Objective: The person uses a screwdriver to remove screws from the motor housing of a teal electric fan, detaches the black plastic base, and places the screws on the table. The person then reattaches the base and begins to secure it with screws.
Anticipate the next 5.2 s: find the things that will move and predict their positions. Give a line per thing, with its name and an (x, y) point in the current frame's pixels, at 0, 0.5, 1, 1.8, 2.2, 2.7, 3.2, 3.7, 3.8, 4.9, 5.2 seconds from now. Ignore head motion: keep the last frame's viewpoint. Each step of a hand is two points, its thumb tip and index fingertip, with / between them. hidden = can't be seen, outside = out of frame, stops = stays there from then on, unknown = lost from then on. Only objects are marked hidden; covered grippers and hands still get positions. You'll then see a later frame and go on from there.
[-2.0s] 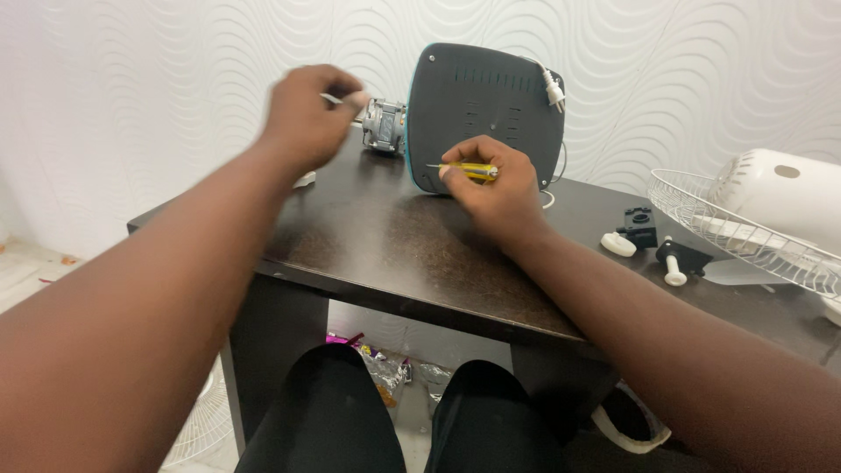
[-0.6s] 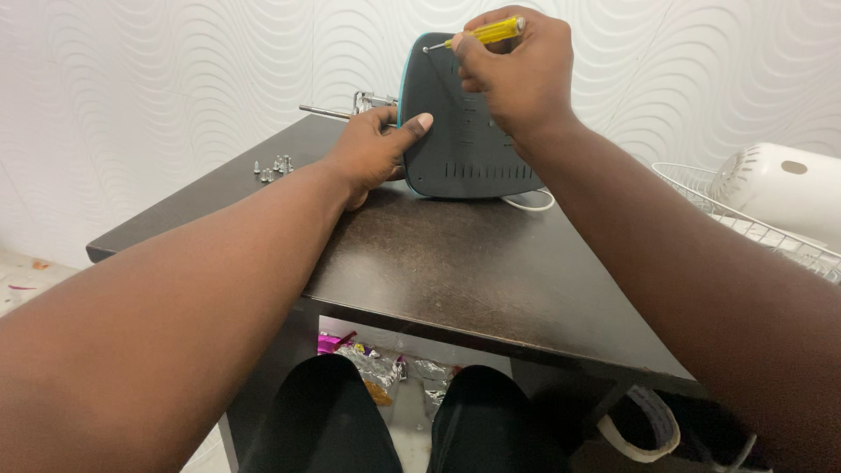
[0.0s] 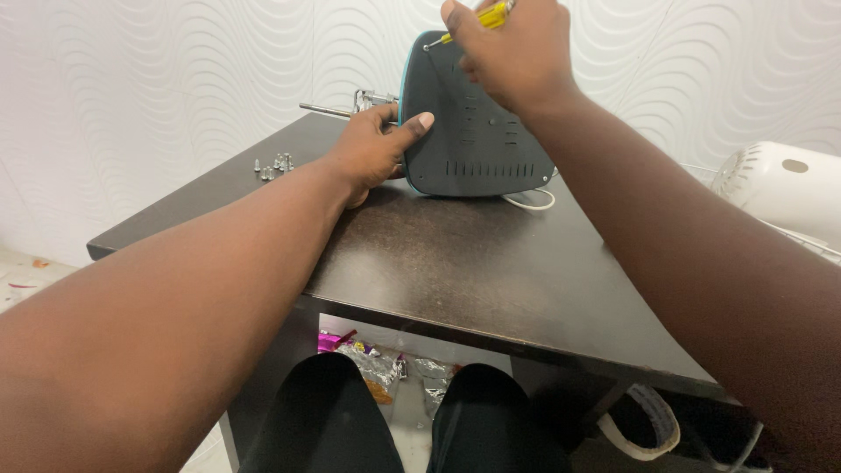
yellow-handled screwdriver: (473, 25) (468, 24) (473, 23) (473, 27) (472, 28) (472, 28) (492, 38) (474, 159) stops
left hand: (429, 117)/(422, 120) (430, 118)/(429, 126) (430, 118)/(428, 123) (427, 120)/(426, 124) (428, 119)/(424, 121) (426, 119)/(425, 120) (426, 115)/(421, 116) (415, 63)/(411, 33) (419, 57)/(421, 28) (420, 53)/(413, 48) (430, 58)/(404, 46)
right hand: (451, 11)/(470, 23) (446, 43)/(462, 33) (444, 19)/(475, 10) (443, 34)/(475, 27) (437, 21)/(461, 33) (439, 31)/(457, 38) (464, 36)/(475, 43) (457, 147)/(463, 170) stops

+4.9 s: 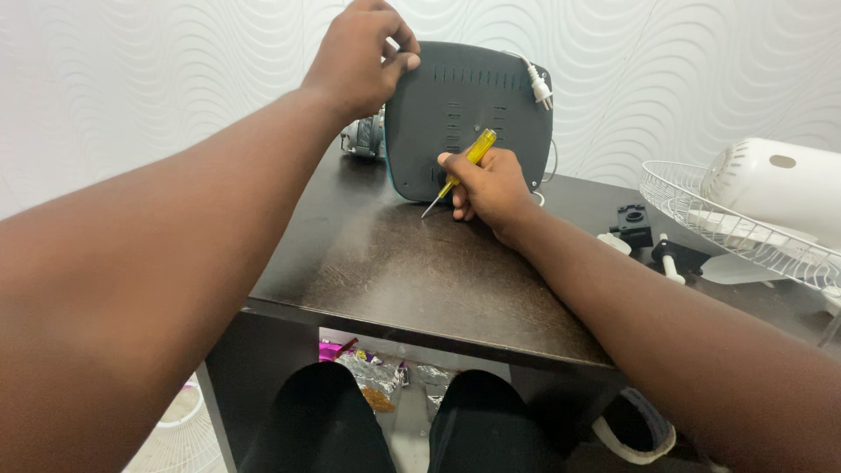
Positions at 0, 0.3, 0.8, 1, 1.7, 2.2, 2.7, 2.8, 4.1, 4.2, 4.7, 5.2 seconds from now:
left hand: (413, 61)/(406, 56) (422, 65)/(397, 54) (417, 63)/(395, 57) (418, 61)/(394, 56) (422, 57)/(395, 54) (388, 69)/(368, 68) (265, 89)/(270, 95) (250, 109)/(250, 117) (224, 161)/(256, 157) (218, 164)/(256, 164) (230, 162)/(258, 154) (239, 163)/(263, 158)

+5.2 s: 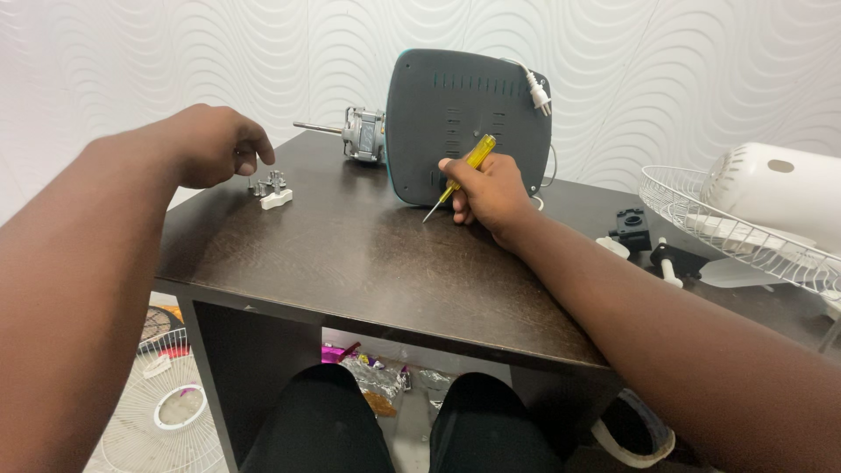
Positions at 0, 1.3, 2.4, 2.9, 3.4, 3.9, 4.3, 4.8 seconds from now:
left hand: (240, 167)/(263, 161) (243, 183)/(252, 179) stops

